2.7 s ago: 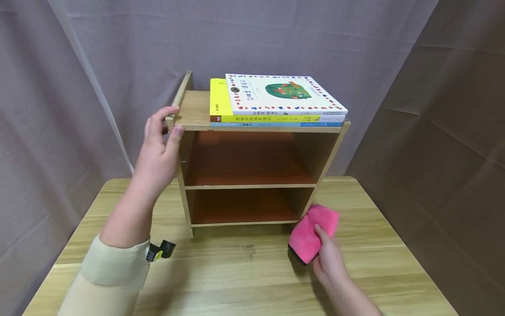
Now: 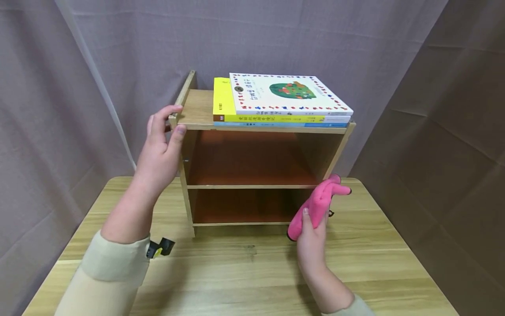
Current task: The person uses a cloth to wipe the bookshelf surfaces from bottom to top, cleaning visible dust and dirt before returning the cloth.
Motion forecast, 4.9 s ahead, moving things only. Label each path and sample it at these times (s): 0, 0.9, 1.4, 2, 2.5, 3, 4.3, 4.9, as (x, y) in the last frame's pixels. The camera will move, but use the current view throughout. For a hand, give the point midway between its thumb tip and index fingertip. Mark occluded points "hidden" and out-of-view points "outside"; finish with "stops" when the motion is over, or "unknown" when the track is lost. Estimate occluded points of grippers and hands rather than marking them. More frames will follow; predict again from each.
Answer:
pink cleaning cloth with dark trim: (316, 205) (307, 196) (299, 195) (292, 193) (291, 192) (289, 191) (282, 192) (280, 193)
right hand: (322, 199) (303, 205) (293, 208) (284, 208) (284, 208) (282, 208) (274, 207) (271, 207)

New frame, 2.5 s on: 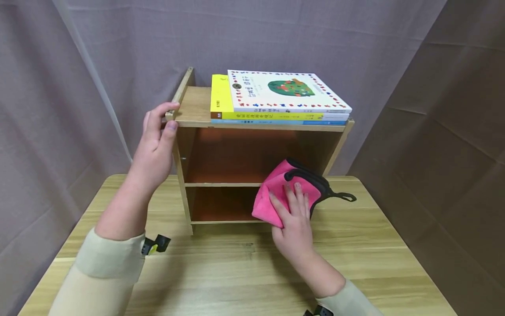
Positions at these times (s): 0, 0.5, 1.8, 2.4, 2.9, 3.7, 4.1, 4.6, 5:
pink cleaning cloth with dark trim: (290, 190) (287, 189) (280, 190) (278, 191) (276, 190) (286, 185) (271, 181) (264, 182) (257, 183)
right hand: (282, 206) (281, 206) (272, 206) (270, 205) (267, 204) (281, 197) (269, 196) (257, 199) (250, 199)

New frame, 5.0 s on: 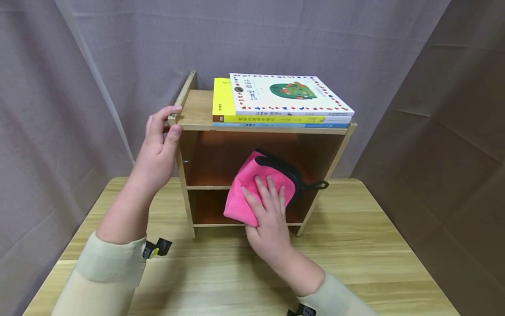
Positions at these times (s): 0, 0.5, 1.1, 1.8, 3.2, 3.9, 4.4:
pink cleaning cloth with dark trim: (259, 185) (253, 186) (247, 185) (237, 186) (212, 187) (208, 191) (207, 191)
right hand: (252, 202) (245, 201) (236, 203) (226, 203) (200, 207) (196, 211) (197, 213)

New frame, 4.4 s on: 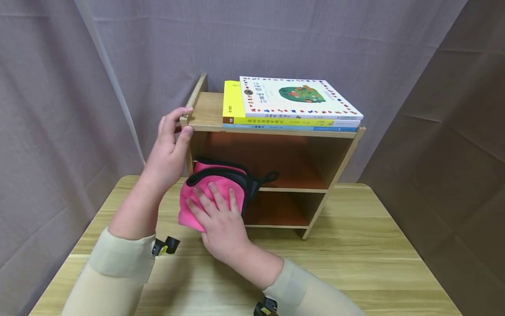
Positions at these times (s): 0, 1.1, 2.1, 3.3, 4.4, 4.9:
pink cleaning cloth with dark trim: (215, 191) (210, 212) (212, 224) (218, 226) (253, 234) (277, 243)
right hand: (204, 212) (205, 226) (214, 242) (227, 236) (268, 242) (290, 251)

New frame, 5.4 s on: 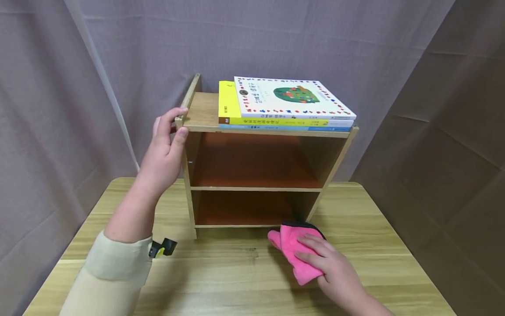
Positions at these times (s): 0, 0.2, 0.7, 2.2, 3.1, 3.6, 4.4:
pink cleaning cloth with dark trim: (298, 249) (307, 250) (325, 246) (346, 232) (335, 209) (329, 190) (306, 163)
right hand: (313, 256) (322, 258) (346, 254) (366, 220) (356, 194) (339, 183) (297, 173)

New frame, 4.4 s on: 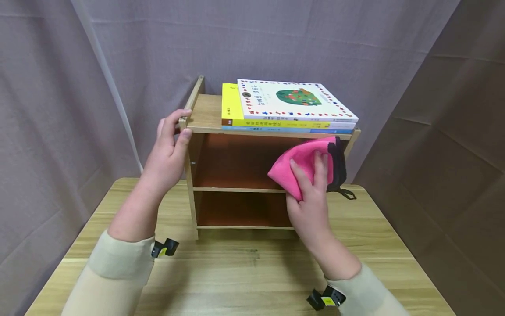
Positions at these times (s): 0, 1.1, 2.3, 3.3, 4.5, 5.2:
pink cleaning cloth with dark trim: (308, 165) (307, 158) (302, 159) (294, 165) (250, 166) (227, 167)
right hand: (299, 175) (301, 169) (287, 171) (284, 170) (237, 177) (212, 182)

